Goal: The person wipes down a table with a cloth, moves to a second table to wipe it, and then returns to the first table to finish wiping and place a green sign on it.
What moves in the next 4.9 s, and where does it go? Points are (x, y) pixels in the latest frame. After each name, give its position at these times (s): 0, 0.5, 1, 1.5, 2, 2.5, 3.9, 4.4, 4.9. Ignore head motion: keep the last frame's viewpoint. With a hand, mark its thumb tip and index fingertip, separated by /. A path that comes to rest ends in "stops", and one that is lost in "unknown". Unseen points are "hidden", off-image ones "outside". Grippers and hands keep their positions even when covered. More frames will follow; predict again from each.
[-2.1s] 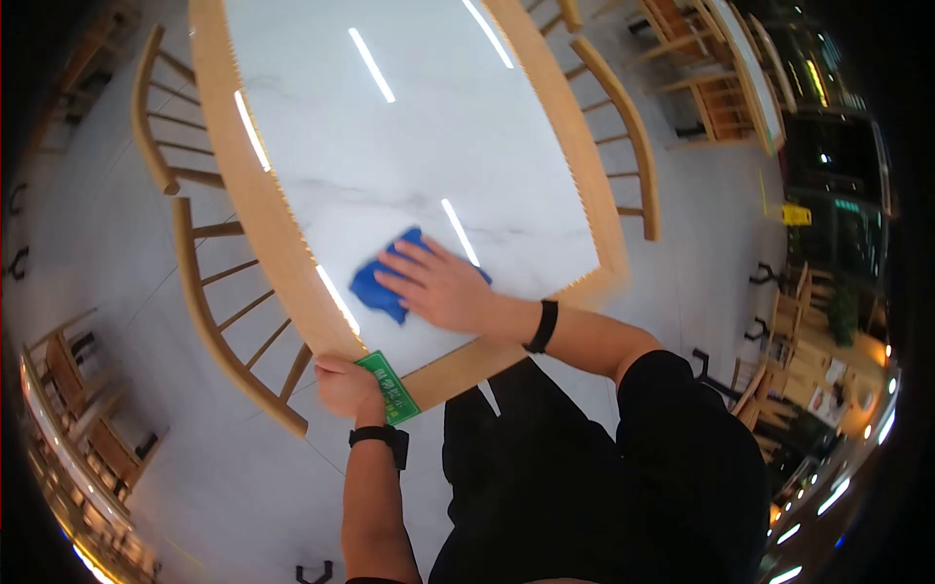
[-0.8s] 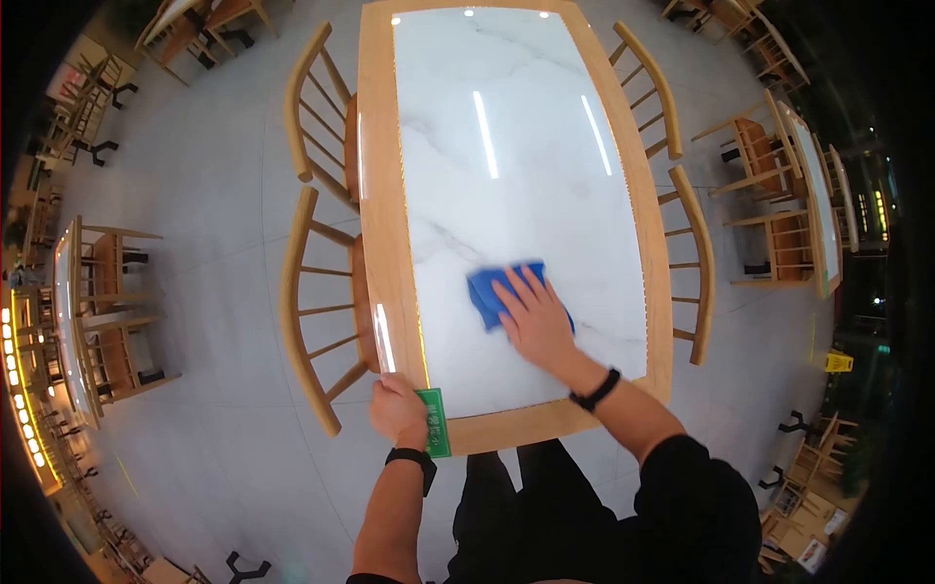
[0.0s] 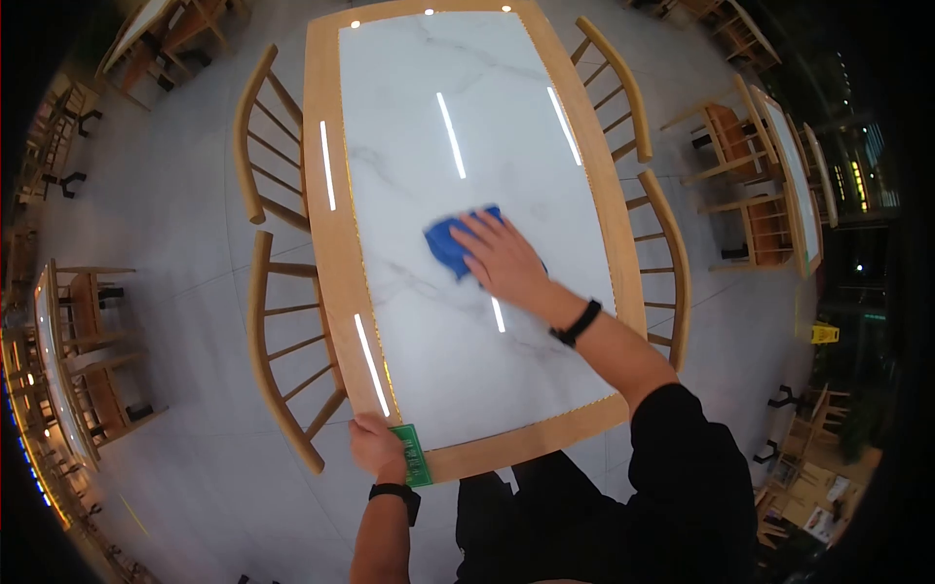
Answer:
blue cloth: (473, 245) (446, 132) (546, 335) (604, 377) (576, 165) (562, 131) (602, 189) (462, 90) (332, 227)
right hand: (469, 259)/(456, 229) (436, 141)/(436, 117) (532, 353)/(532, 322) (595, 391)/(604, 364) (570, 176)/(575, 152) (558, 139)/(559, 118) (605, 198)/(608, 176) (451, 99)/(459, 78) (323, 242)/(310, 217)

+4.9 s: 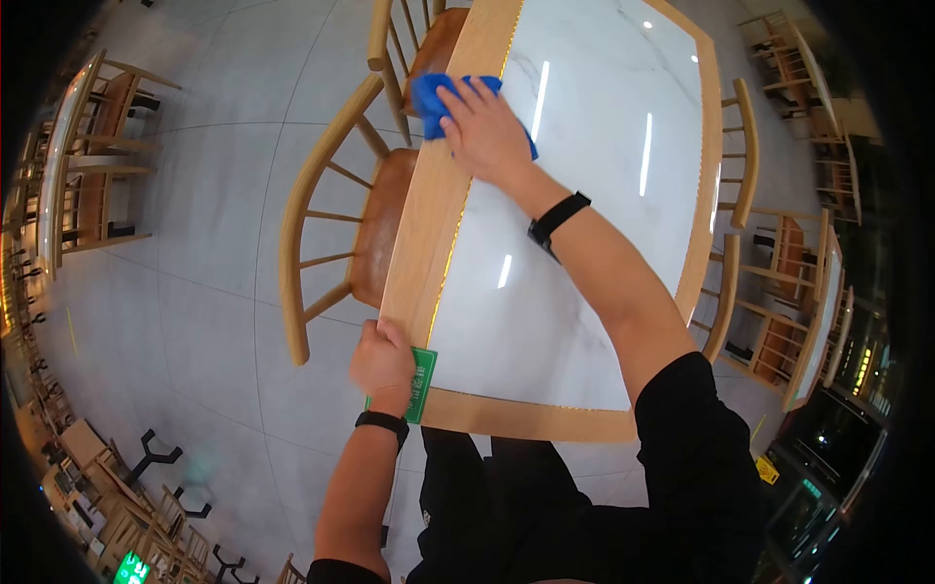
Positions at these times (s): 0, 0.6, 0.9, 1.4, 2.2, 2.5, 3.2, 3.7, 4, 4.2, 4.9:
blue cloth: (463, 111) (405, 309) (399, 398) (552, 418) (424, 164) (587, 85) (688, 282) (537, 131) (420, 160) (388, 278) (416, 317)
left hand: (383, 319)/(383, 334) (341, 328)/(345, 314) (311, 376)/(327, 361) (373, 348)/(378, 355) (375, 354)/(376, 359) (375, 353)/(376, 360) (380, 351)/(377, 358) (382, 351)/(378, 359) (381, 351)/(379, 359) stops
right hand: (446, 120)/(445, 89) (388, 335)/(381, 300) (392, 426)/(376, 401) (534, 437)/(542, 413) (410, 183)/(403, 147) (578, 94)/(590, 72) (684, 286)/(701, 278) (520, 145)/(539, 119) (405, 183)/(410, 145) (375, 306)/(363, 268) (410, 346)/(395, 309)

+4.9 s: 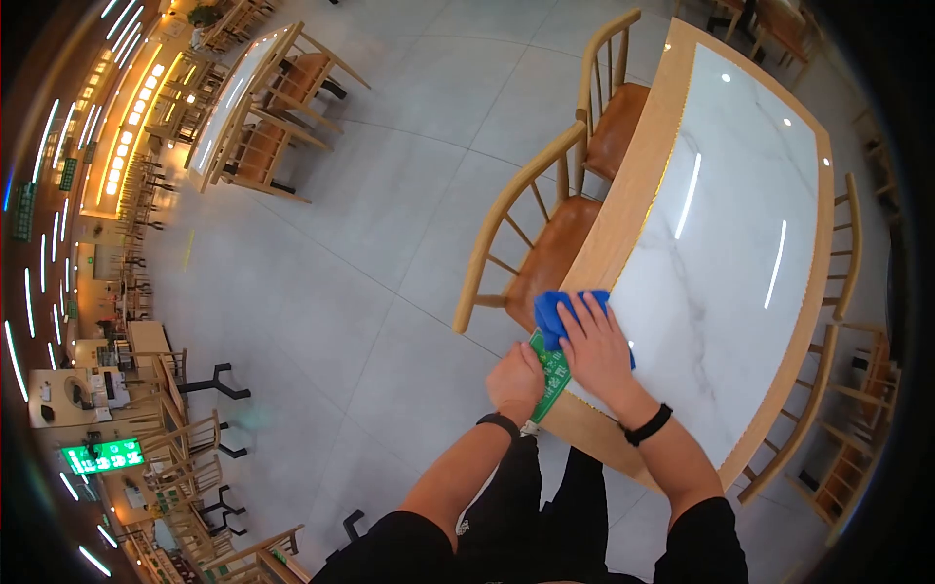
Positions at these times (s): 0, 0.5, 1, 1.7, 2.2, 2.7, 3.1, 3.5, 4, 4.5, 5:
blue cloth: (576, 321) (723, 232) (793, 351) (671, 298) (637, 356) (640, 369) (640, 369) (640, 369) (640, 369) (641, 365) (634, 360)
left hand: (527, 344)/(526, 355) (523, 347)/(517, 359) (526, 342)/(518, 354) (527, 341)/(522, 352) (527, 342)/(523, 352) (526, 343)/(519, 355) (525, 342)/(516, 350) (528, 340)/(517, 347) (523, 341)/(511, 332) (667, 384)/(674, 351) (666, 385)/(670, 349)
right hand: (564, 342)/(565, 305) (721, 242)/(727, 217) (791, 356)/(806, 347) (654, 309)/(674, 286) (613, 364)/(636, 336) (751, 403)/(777, 394) (745, 409)/(772, 396) (750, 413)/(774, 398) (754, 416)/(777, 417) stops

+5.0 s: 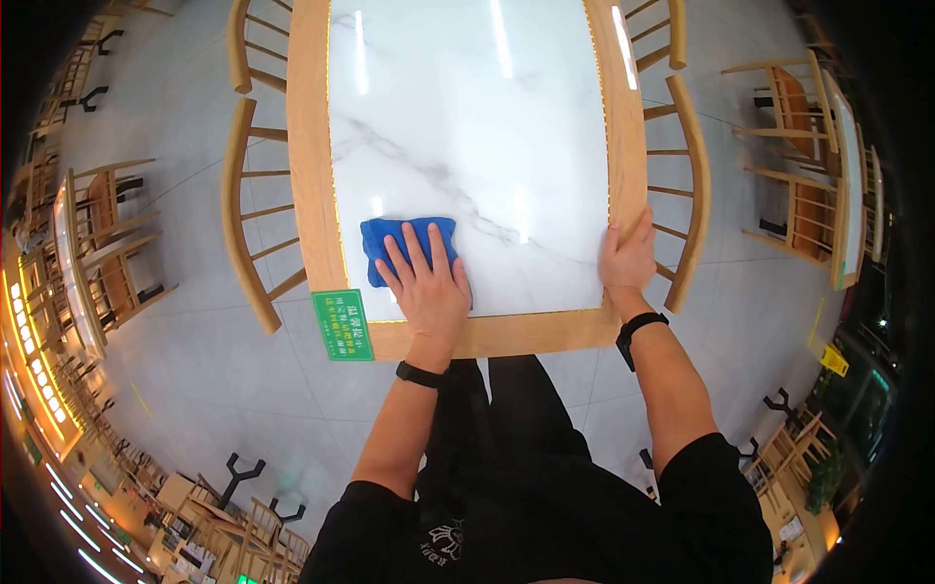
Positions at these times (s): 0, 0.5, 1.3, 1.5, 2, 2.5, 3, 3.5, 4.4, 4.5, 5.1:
blue cloth: (412, 255) (412, 253) (330, 141) (318, 210) (344, 323) (330, 149) (581, 51) (587, 127) (444, 317) (482, 306) (591, 133)
left hand: (456, 260)/(430, 227) (451, 255)/(428, 219) (356, 139)/(344, 107) (340, 212)/(323, 179) (368, 324)/(344, 298) (356, 138)/(335, 111) (617, 59)/(613, 32) (615, 164)/(625, 124) (473, 342)/(476, 308) (506, 337)/(520, 306) (619, 162)/(635, 134)

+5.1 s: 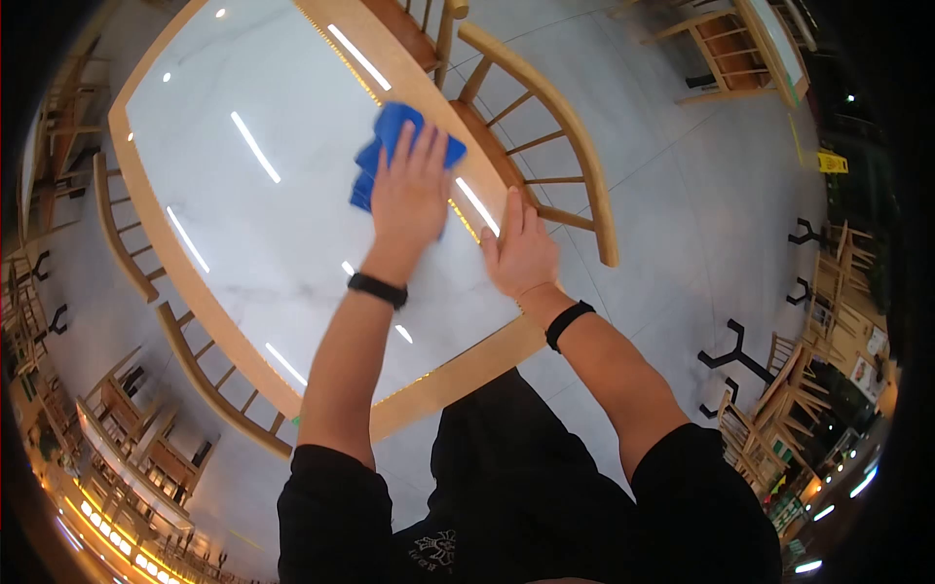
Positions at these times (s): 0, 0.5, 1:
blue cloth: (405, 159) (414, 147) (432, 366)
left hand: (445, 171)/(442, 131) (454, 163)/(454, 123) (465, 380)/(458, 353)

